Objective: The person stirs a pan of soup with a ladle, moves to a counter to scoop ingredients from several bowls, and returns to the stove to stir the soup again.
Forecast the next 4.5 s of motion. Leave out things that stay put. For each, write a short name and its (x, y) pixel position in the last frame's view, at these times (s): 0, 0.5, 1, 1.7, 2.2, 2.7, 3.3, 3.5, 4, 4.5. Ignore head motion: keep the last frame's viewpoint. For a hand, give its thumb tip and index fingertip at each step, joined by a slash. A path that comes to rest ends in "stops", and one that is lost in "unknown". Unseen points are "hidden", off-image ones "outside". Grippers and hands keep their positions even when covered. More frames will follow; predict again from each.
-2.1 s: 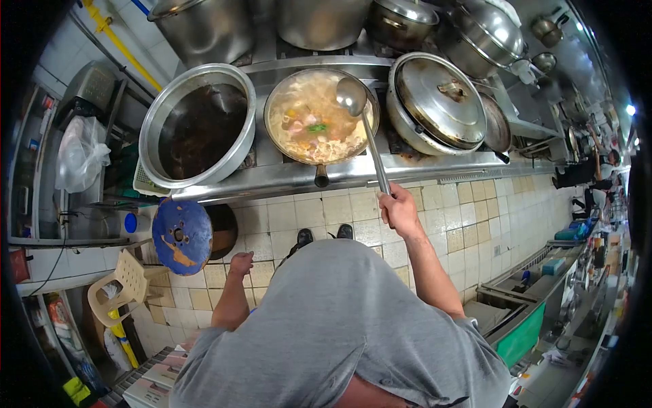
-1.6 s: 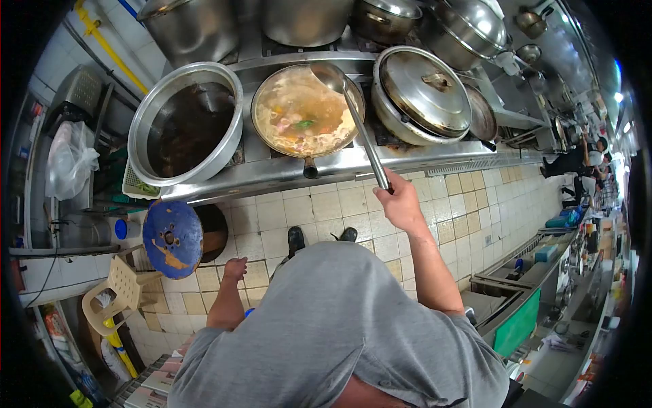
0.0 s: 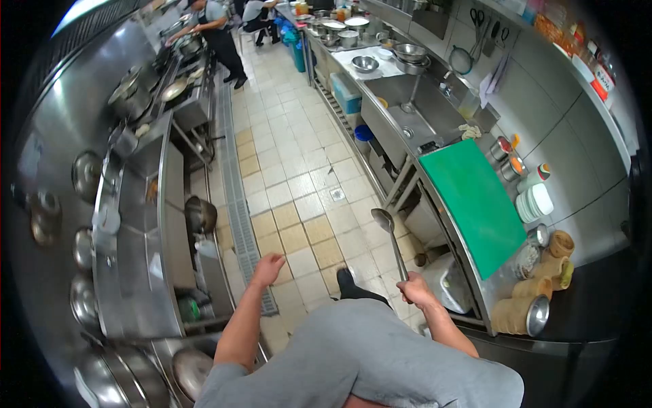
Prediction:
steel ladle with wooden handle: (395, 248) (271, 117) (233, 66) (246, 32) (252, 23) (262, 24) (270, 20) (273, 8) outside outside
small metal spoon: hidden hidden hidden (312, 22) (312, 22) (313, 10) (299, 9) (294, 9) (314, 22) (316, 23)
left hand: (284, 260)/(280, 258) (286, 136)/(290, 125) (235, 64)/(235, 63) (237, 29)/(235, 31) (254, 21)/(251, 21) (263, 20)/(261, 22) (275, 18)/(273, 19) (275, 4)/(273, 5) outside outside
right hand: (398, 280)/(402, 281) (288, 128)/(291, 122) (266, 68)/(263, 75) (274, 27)/(275, 30) (299, 17)/(300, 15) (315, 3)/(315, 4) (285, 19)/(285, 21) (297, 3)/(296, 5) (317, 17)/(317, 19) (320, 18)/(318, 19)

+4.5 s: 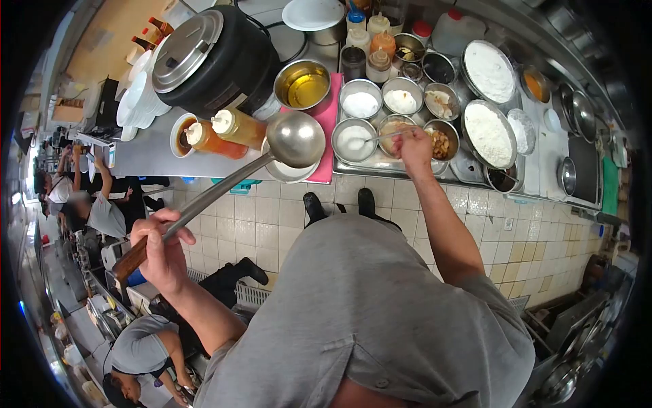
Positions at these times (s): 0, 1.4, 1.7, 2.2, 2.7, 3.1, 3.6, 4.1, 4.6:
steel ladle with wooden handle: (226, 186) (276, 153) (290, 152) (300, 158) (311, 159) (303, 157) (318, 149) (523, 208) (566, 291)
small metal spoon: (379, 137) (416, 123) (408, 136) (409, 149) (412, 128) (409, 145) (419, 135) hidden hidden
left hand: (149, 231)/(160, 224) (208, 181)/(215, 178) (223, 178)/(228, 176) (227, 189)/(233, 184) (249, 181)/(253, 180) (236, 187)/(240, 181) (259, 159)/(262, 161) (488, 221)/(490, 196) (565, 287)/(569, 285)
right hand: (402, 125)/(395, 129) (443, 126)/(437, 125) (427, 140)/(424, 138) (430, 144)/(424, 145) (440, 132)/(433, 131) (431, 140)/(424, 141) (445, 138)/(441, 138) (467, 254)/(470, 246) (564, 287)/(561, 279)

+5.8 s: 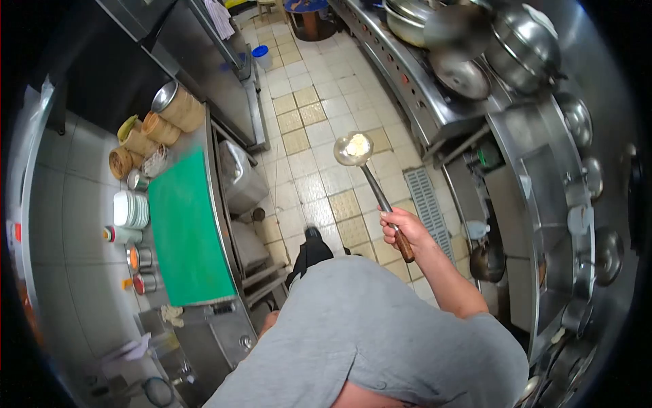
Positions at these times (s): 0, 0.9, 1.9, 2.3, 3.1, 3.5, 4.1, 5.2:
steel ladle with wooden handle: (375, 189) (336, 7) outside outside outside outside outside outside
left hand: (285, 311)/(283, 310) (249, 89)/(250, 91) (285, 3)/(286, 4) outside outside outside stops
right hand: (383, 211)/(378, 208) (334, 16)/(333, 19) outside outside outside outside outside outside

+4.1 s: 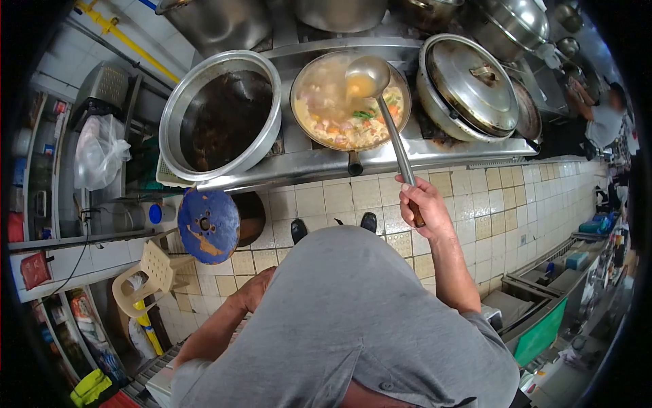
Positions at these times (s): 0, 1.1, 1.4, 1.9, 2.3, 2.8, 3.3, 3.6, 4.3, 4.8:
steel ladle with wooden handle: (391, 128) (371, 125) (363, 141) (367, 144) (381, 134) (390, 124) (393, 107) (393, 104) (371, 116) (369, 140)
right hand: (405, 183)/(397, 178) (380, 178)/(378, 174) (380, 186)/(375, 182) (392, 189)/(377, 186) (398, 186)/(387, 180) (402, 182)/(394, 173) (404, 178)/(397, 165) (405, 177)/(398, 163) (381, 165)/(378, 159) (390, 196)/(385, 188)

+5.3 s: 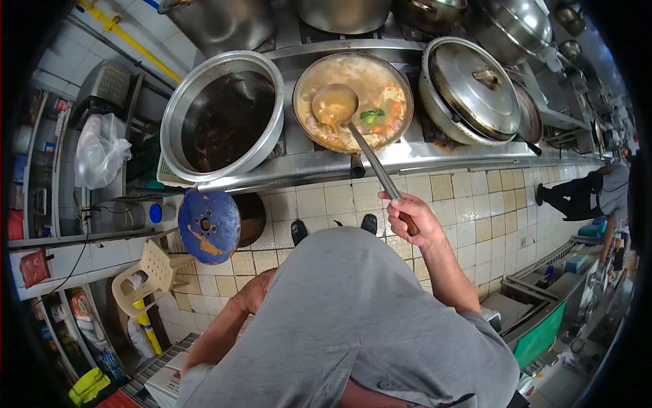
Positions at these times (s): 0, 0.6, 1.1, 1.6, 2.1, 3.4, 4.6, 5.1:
steel ladle with wooden handle: (367, 151) (390, 121) (398, 116) (388, 122) (373, 144) (408, 107) (380, 148) (408, 119)
right hand: (395, 198)/(381, 194) (403, 184)/(397, 174) (409, 182)/(403, 169) (401, 186)/(396, 175) (392, 204)/(388, 196) (417, 184)/(413, 170) (399, 198)/(390, 191) (418, 189)/(414, 177)

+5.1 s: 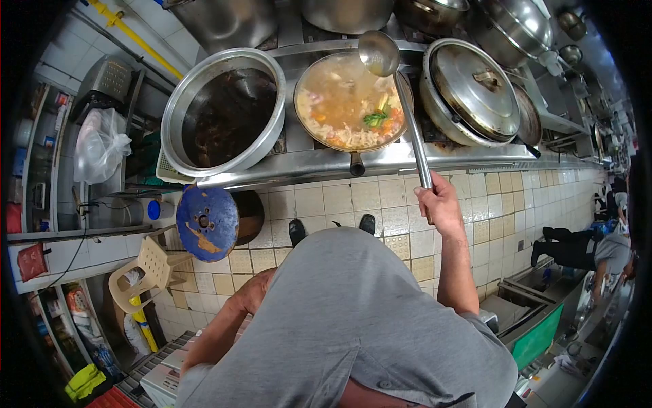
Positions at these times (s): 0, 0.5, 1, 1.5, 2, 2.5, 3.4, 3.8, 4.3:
steel ladle with wooden handle: (409, 117) (384, 129) (364, 139) (377, 145) (390, 140) (386, 138) (390, 131) (384, 129) (385, 127)
right hand: (417, 188)/(414, 175) (407, 190)/(408, 187) (384, 185)/(382, 183) (402, 191)/(392, 185) (415, 188)/(402, 180) (408, 187)/(396, 179) (408, 186)/(398, 176) (409, 183)/(394, 172) (398, 189)/(390, 178)

